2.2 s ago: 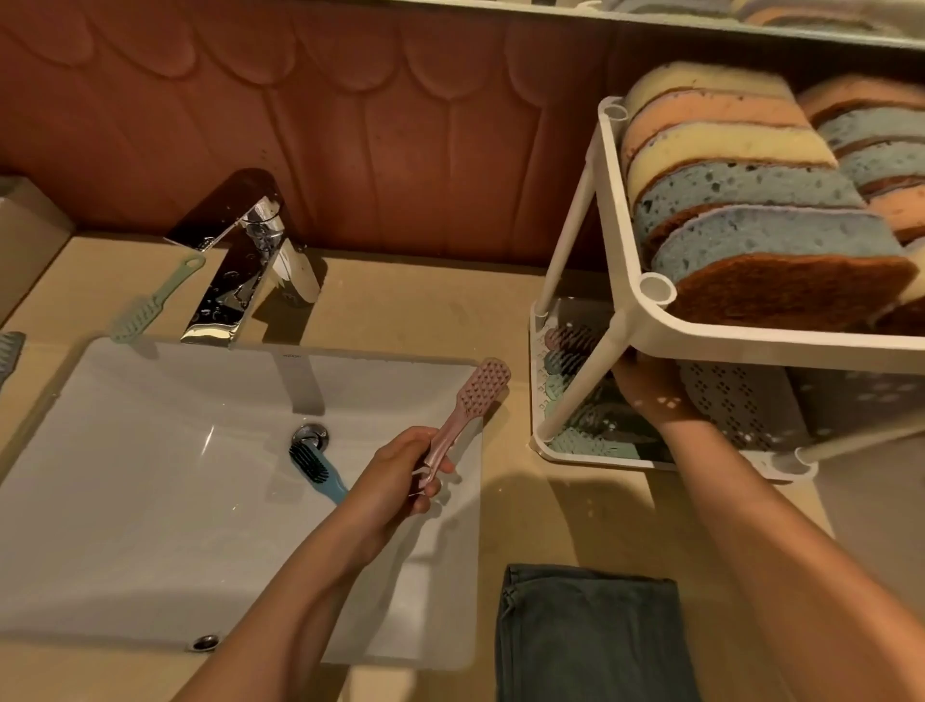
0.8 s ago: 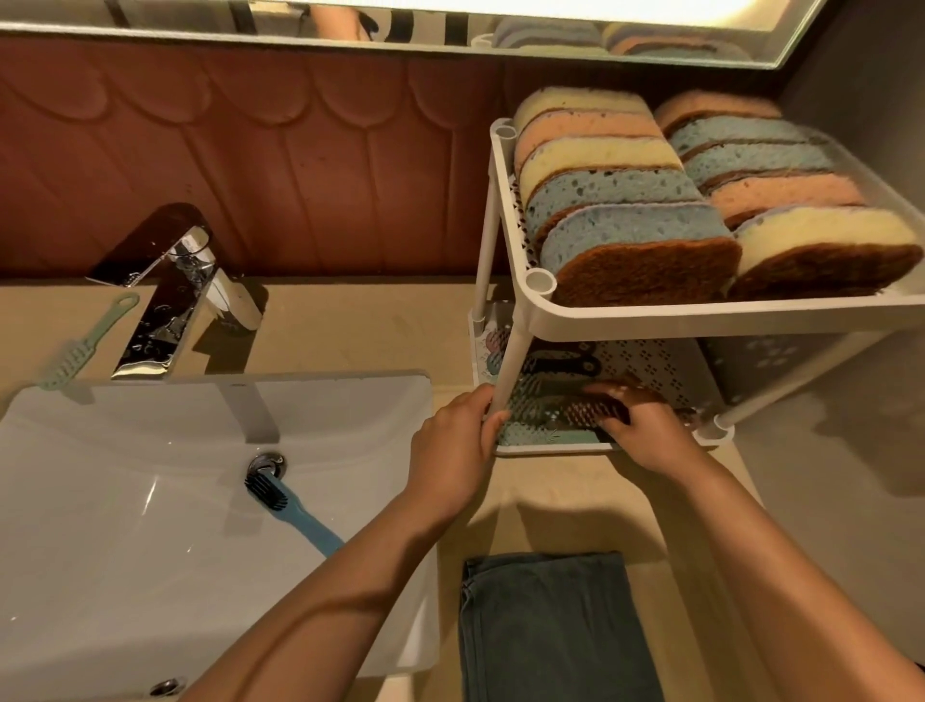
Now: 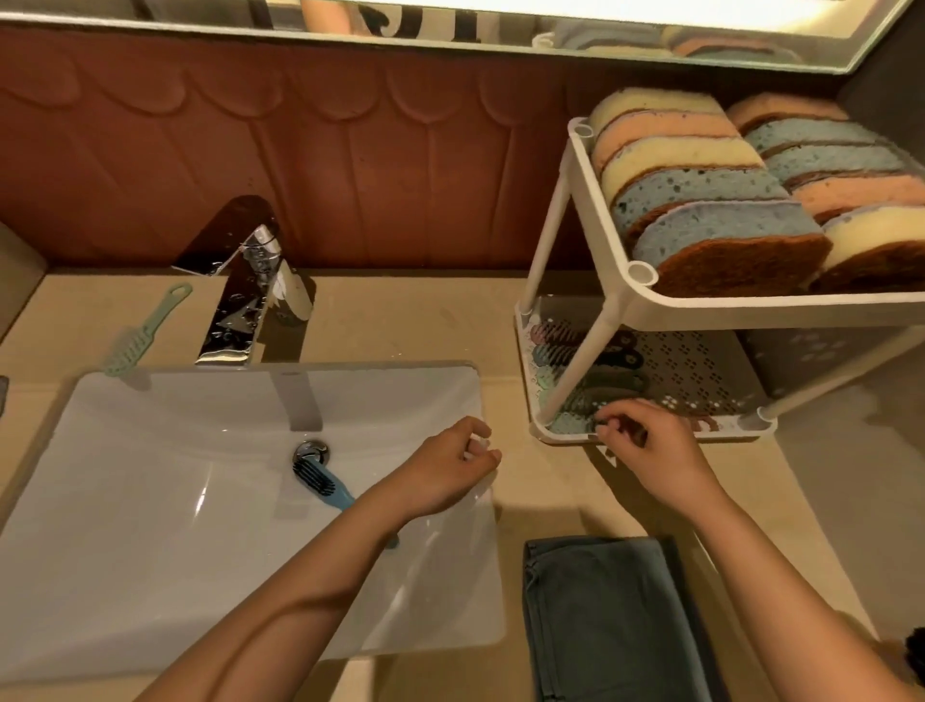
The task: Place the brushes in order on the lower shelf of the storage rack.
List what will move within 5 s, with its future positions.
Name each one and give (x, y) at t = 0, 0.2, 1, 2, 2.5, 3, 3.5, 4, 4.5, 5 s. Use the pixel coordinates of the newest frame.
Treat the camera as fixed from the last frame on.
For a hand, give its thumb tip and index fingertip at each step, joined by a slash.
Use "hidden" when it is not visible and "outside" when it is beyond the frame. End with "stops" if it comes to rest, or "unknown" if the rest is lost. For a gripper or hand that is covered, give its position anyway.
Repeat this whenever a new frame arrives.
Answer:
light green scrub brush: (147, 329) (147, 329) (147, 329) (113, 361) (6, 420) (204, 470) (404, 456) (608, 457) (628, 382) (619, 397)
gray-blue scrub brush: (3, 394) (3, 394) outside outside outside (66, 509) (314, 494) (439, 488) (506, 463) (529, 455)
left hand: (501, 445)/(496, 429) (420, 470)/(427, 462) outside outside (2, 425)/outside (200, 483)/(187, 460) (381, 488)/(364, 468) (452, 429)/(458, 447) (485, 418)/(495, 432) (497, 414)/(489, 405)
right hand: (599, 433)/(591, 421) (511, 462)/(499, 451) (137, 429)/(127, 392) (92, 391)/(80, 365) outside/(1, 398) (212, 402)/(227, 420) (416, 440)/(437, 426) (625, 433)/(630, 405) (642, 379)/(628, 370) (629, 392)/(616, 379)

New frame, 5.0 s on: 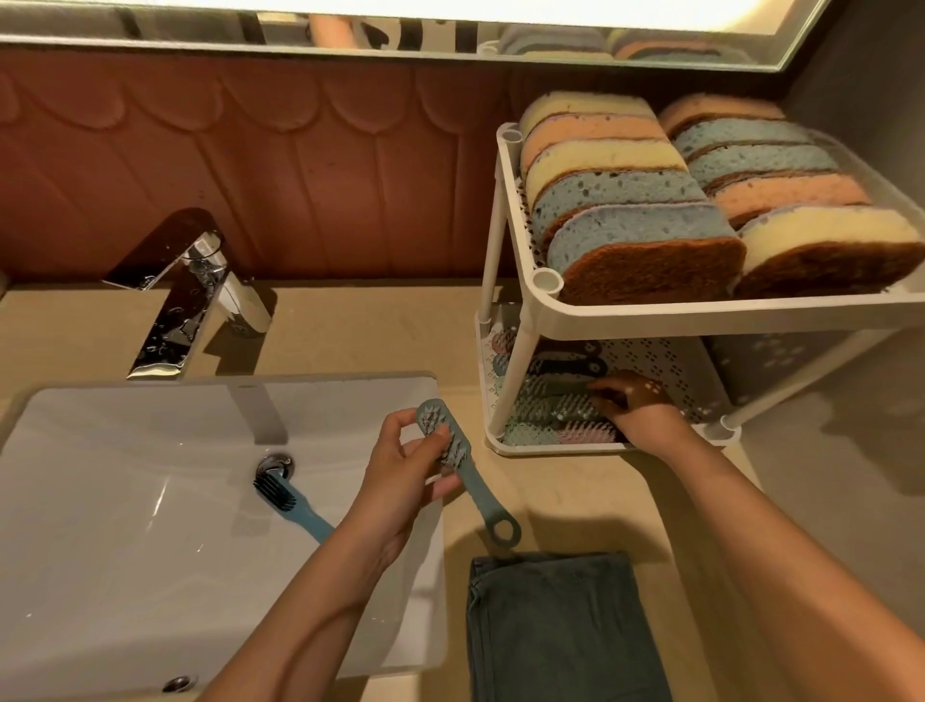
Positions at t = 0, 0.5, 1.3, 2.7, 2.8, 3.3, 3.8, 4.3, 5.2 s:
gray-blue scrub brush: (467, 469) (527, 455) (584, 384) hidden hidden hidden hidden hidden hidden
left hand: (448, 425)/(442, 416) (503, 429)/(493, 442) (526, 386)/(509, 391) (60, 565)/(73, 547) outside outside outside outside outside
right hand: (598, 401)/(586, 388) (508, 456)/(508, 427) (598, 377)/(592, 371) (201, 560)/(187, 546) (127, 582)/(114, 569) outside outside outside outside

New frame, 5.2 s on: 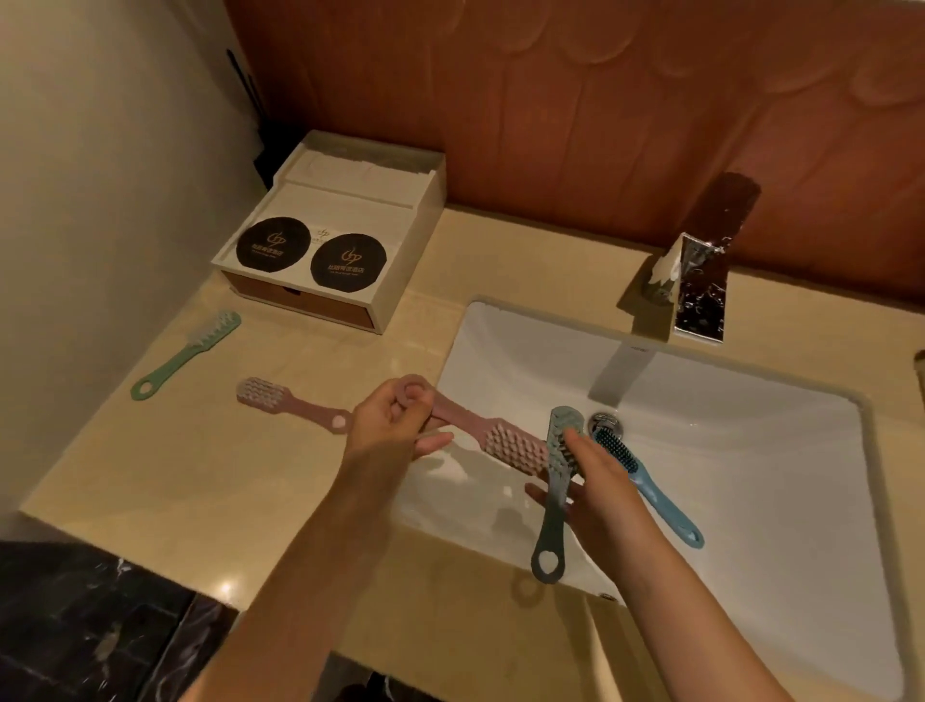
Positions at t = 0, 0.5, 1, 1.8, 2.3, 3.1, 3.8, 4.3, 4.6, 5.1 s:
teal scrub brush: (558, 489) (778, 526) outside outside outside outside stops
pink scrub brush: (474, 426) (668, 482) (880, 547) outside outside outside outside outside outside outside
left hand: (430, 397)/(435, 395) (634, 476)/(631, 447) (923, 520)/(895, 551) outside outside outside outside outside outside outside
right hand: (560, 429)/(550, 432) (780, 470)/(736, 460) outside outside outside outside outside outside unknown

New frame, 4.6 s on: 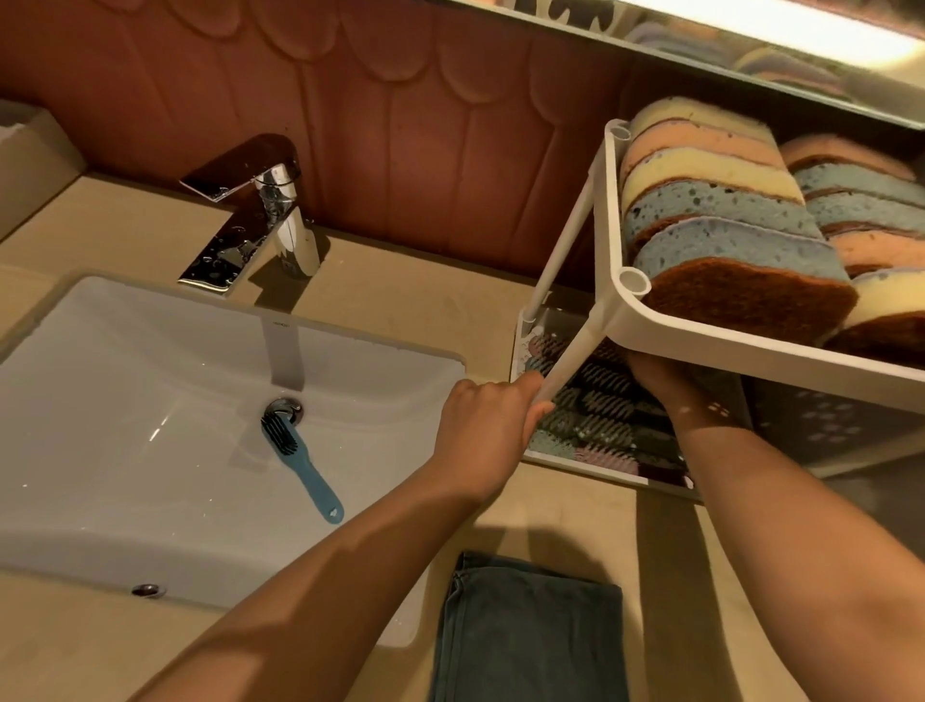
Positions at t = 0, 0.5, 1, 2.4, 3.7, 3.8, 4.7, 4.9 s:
pink scrub brush: (617, 356) (610, 355) (633, 370) hidden hidden hidden hidden hidden
left hand: (555, 386)/(543, 379) (553, 386)/(543, 374) (514, 425)/(513, 399) outside outside outside outside outside

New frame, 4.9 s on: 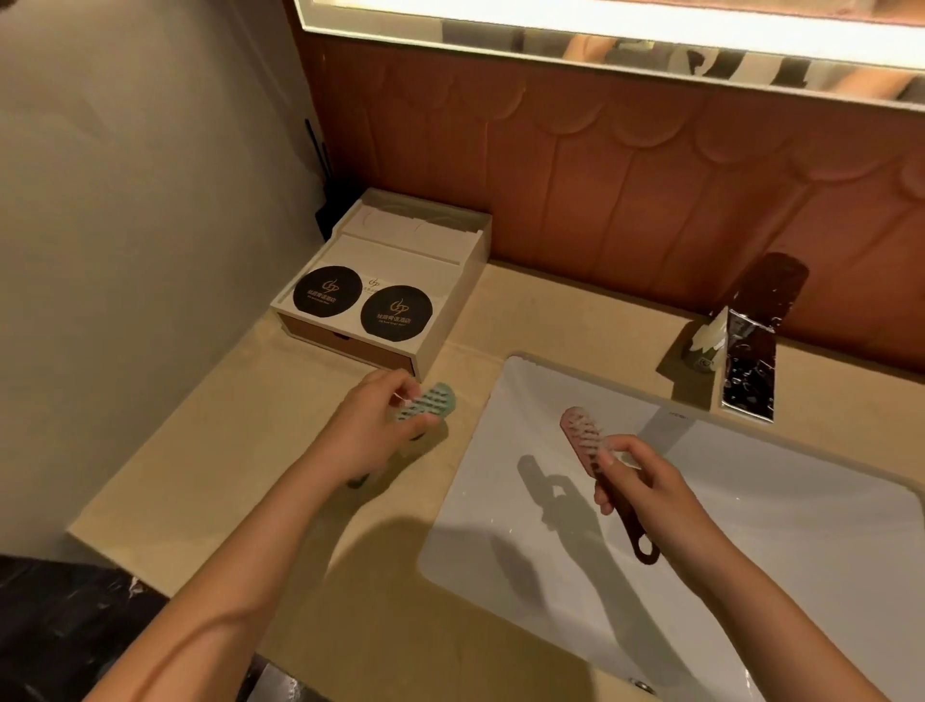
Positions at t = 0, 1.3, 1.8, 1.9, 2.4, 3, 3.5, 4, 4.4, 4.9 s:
pink scrub brush: (608, 481) outside outside outside outside outside stops
light green scrub brush: (405, 421) outside outside outside outside outside outside outside outside outside
left hand: (432, 415)/(420, 397) outside outside outside outside outside outside outside outside outside
right hand: (595, 448)/(582, 452) outside outside outside outside outside outside outside outside outside

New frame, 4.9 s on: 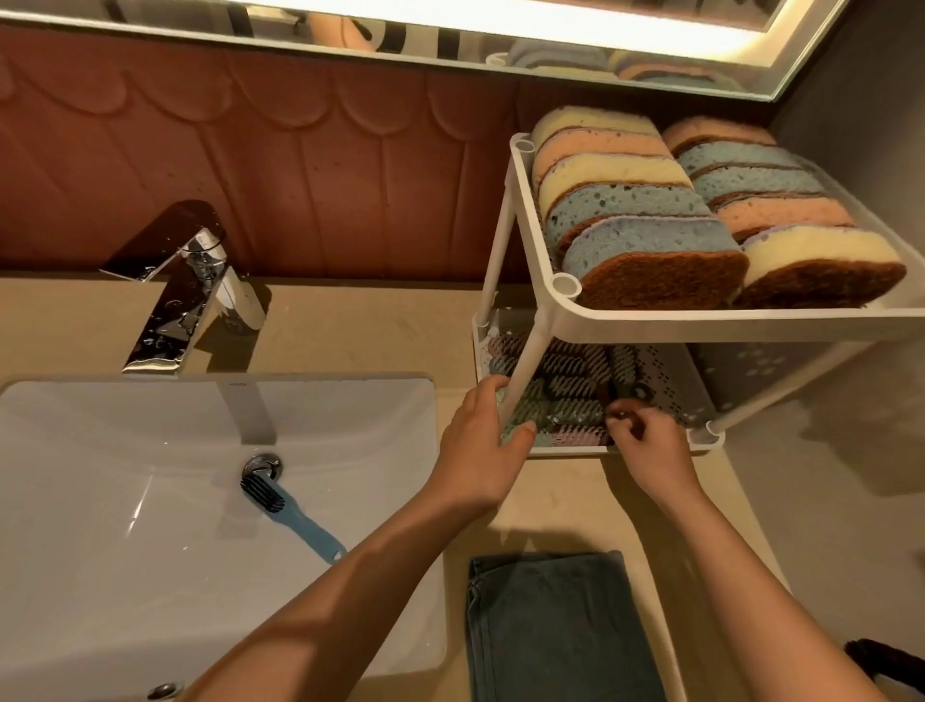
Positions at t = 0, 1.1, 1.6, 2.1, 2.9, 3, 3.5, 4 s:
blue brush with dark bristles: (292, 515) (307, 518) (291, 536) (262, 524) (352, 485) (387, 490) (577, 441) (654, 417)
left hand: (535, 415)/(517, 373) (136, 541)/(144, 540) (109, 552)/(123, 553) (173, 566)/(192, 573) (262, 527)/(294, 484) (302, 526)/(332, 493) (490, 437)/(484, 402) (522, 391)/(514, 383)
right hand: (611, 417)/(603, 410) (300, 523)/(310, 509) (270, 556)/(277, 547) (213, 547)/(210, 546) (305, 504)/(304, 482) (346, 503)/(348, 484) (559, 443)/(542, 440) (655, 398)/(647, 410)

